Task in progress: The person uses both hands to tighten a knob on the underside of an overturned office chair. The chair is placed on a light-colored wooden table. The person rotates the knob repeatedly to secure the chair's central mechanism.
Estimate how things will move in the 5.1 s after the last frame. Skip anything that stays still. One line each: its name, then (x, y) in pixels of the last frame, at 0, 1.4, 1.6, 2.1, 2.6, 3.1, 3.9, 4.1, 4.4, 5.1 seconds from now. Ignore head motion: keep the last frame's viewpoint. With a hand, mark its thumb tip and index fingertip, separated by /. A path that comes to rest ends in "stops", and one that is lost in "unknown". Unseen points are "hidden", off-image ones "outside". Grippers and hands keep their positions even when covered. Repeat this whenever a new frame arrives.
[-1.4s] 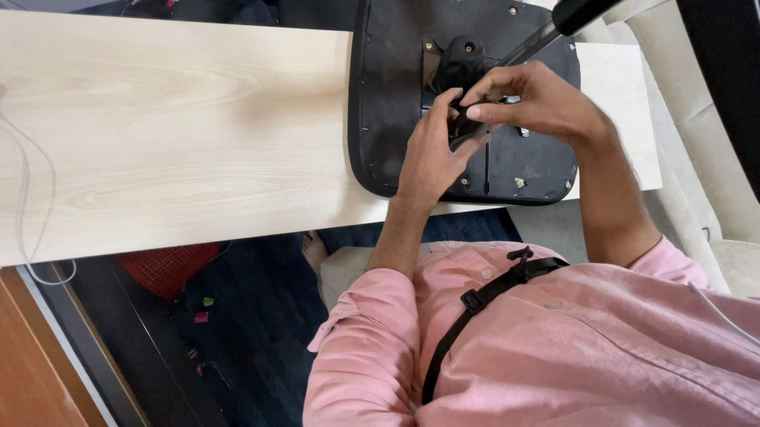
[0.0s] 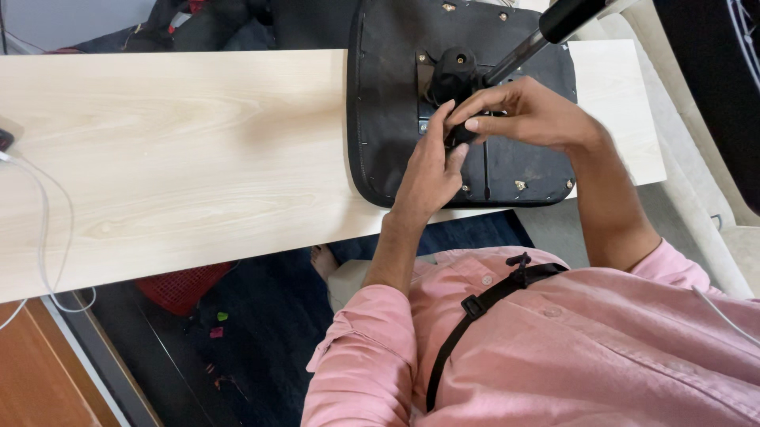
left hand: (467, 150)/(449, 101) (474, 142)/(448, 98) (470, 138)/(444, 91) (480, 147)/(441, 94) (474, 141)/(451, 95) (468, 136)/(449, 115) (465, 135)/(448, 111) (468, 136)/(447, 111) (476, 135)/(447, 111) (477, 137)/(446, 111)
right hand: (470, 128)/(453, 121) (467, 129)/(455, 113) (467, 123)/(453, 112) (464, 126)/(454, 114) (466, 132)/(452, 114) (464, 127)/(453, 105) (461, 125)/(449, 107) (465, 129)/(451, 107) stops

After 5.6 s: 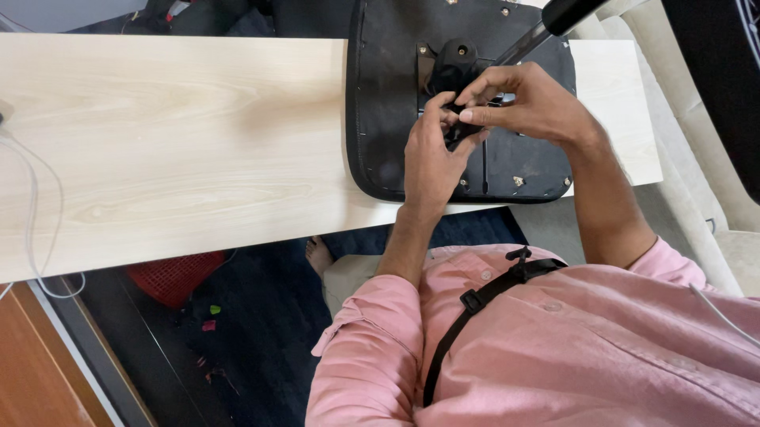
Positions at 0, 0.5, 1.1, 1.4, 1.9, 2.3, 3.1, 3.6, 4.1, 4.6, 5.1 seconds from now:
left hand: (484, 134)/(450, 91) (473, 130)/(447, 79) (479, 134)/(447, 90) (475, 132)/(454, 107) (478, 135)/(451, 113) (480, 134)/(453, 113) (472, 130)/(452, 109) (465, 131)/(451, 107) stops
right hand: (467, 116)/(461, 103) (468, 124)/(456, 103) (465, 121)/(458, 102) (471, 126)/(458, 106) (468, 121)/(458, 103) (465, 115)/(460, 103) (466, 121)/(459, 99) (474, 130)/(456, 106) stops

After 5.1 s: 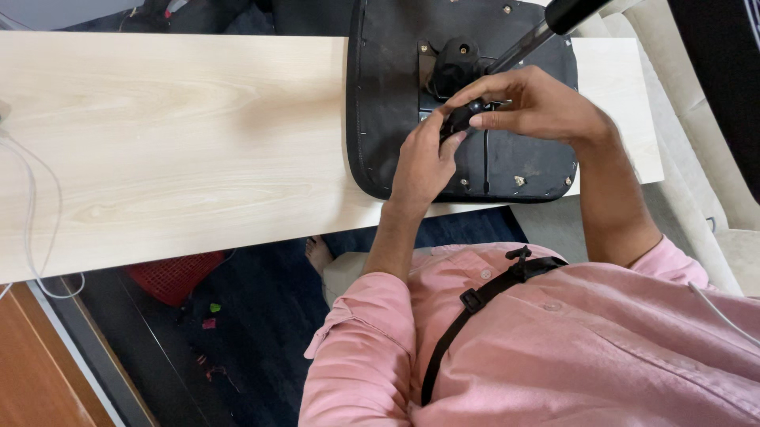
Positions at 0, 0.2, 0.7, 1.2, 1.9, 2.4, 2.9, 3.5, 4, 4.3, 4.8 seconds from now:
left hand: (465, 134)/(452, 111) (472, 138)/(453, 116) (466, 135)/(453, 109) (473, 140)/(455, 110) (463, 137)/(450, 109) (465, 140)/(447, 99) stops

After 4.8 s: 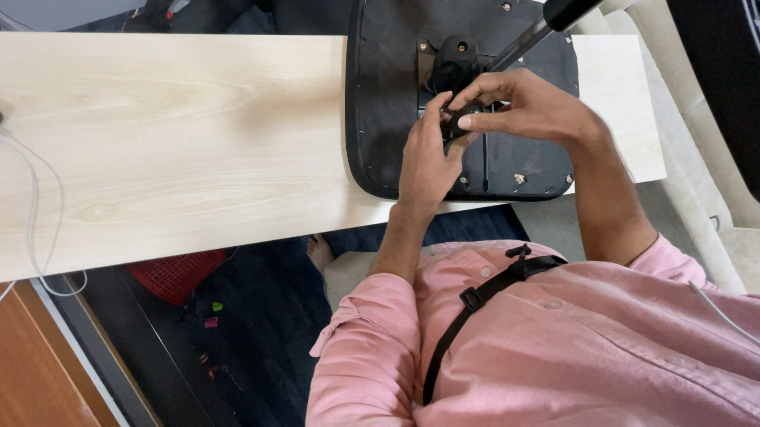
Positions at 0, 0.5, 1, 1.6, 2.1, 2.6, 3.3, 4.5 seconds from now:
black plastic knob: (460, 120) (465, 119) (466, 123) (469, 121) (484, 96) (492, 88) (488, 84) (498, 99)
left hand: (473, 135)/(447, 92) (475, 134)/(453, 87) (481, 141)/(453, 91) (471, 140)/(455, 96) (484, 111)/(473, 78) (490, 103)/(484, 80) (477, 103)/(472, 84) (504, 114)/(487, 85)
right hand: (468, 125)/(455, 106) (472, 122)/(455, 107) (474, 127)/(458, 112) (480, 133)/(460, 114) (499, 93)/(489, 75) (509, 86)/(502, 67) (511, 80)/(503, 62) (510, 111)/(497, 84)

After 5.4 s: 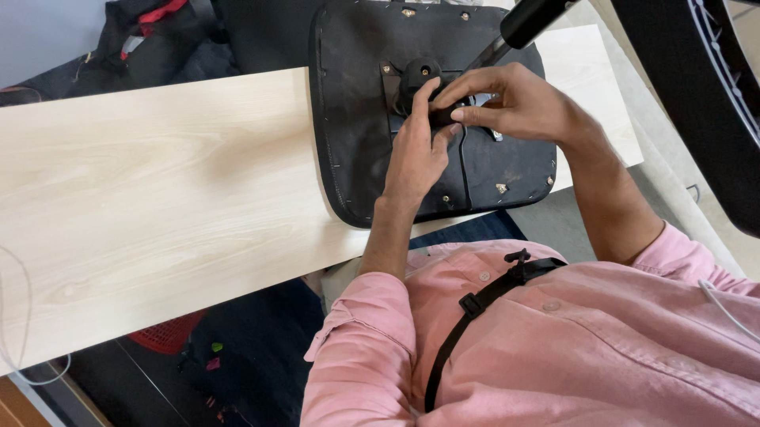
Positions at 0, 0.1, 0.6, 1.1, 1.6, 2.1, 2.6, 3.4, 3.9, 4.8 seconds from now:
black plastic knob: (445, 114) (444, 115) (439, 112) (449, 98) (446, 106) (451, 96) (452, 90) (452, 91) (453, 93) (448, 87)
left hand: (458, 128)/(435, 81) (461, 128)/(433, 80) (450, 126)/(427, 86) (453, 115)/(442, 93) (456, 120)/(441, 99) (452, 109)/(442, 93) (451, 103)/(439, 86) (449, 106)/(440, 83) (459, 104)/(440, 77) (459, 99)/(439, 66)
right hand: (454, 120)/(441, 100) (448, 114)/(444, 100) (442, 109)/(441, 95) (450, 107)/(450, 80) (451, 105)/(453, 83) (449, 107)/(445, 82) (452, 100)/(447, 76) (451, 95)/(445, 74) (453, 90)/(447, 76) (451, 86)/(450, 71)

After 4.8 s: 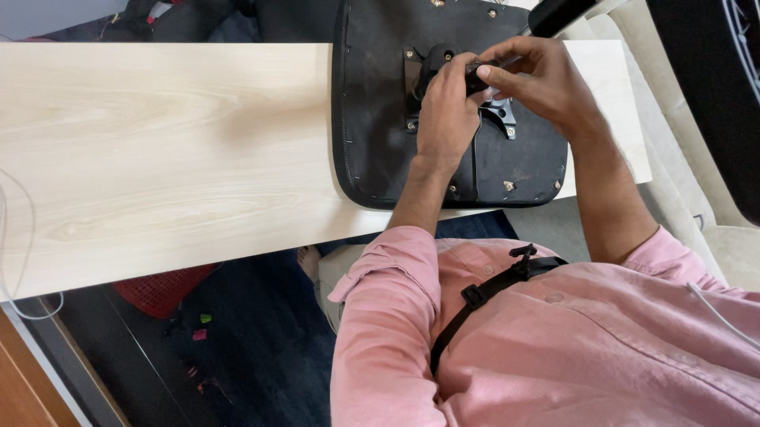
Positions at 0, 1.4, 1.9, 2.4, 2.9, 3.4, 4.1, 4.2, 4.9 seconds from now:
left hand: (487, 91)/(471, 56) (482, 100)/(464, 58) (475, 94)/(459, 55) (480, 91)/(461, 44) (483, 100)/(460, 56) (486, 92)/(472, 50) (482, 94)/(470, 65) (489, 99)/(471, 67) (486, 97)/(472, 71)
right hand: (483, 74)/(483, 60) (478, 78)/(473, 62) (472, 84)/(469, 61) (471, 86)/(465, 58) (475, 88)/(477, 64) (484, 88)/(478, 58) (484, 81)/(480, 59) (485, 76)/(487, 58) (487, 73)/(480, 60)

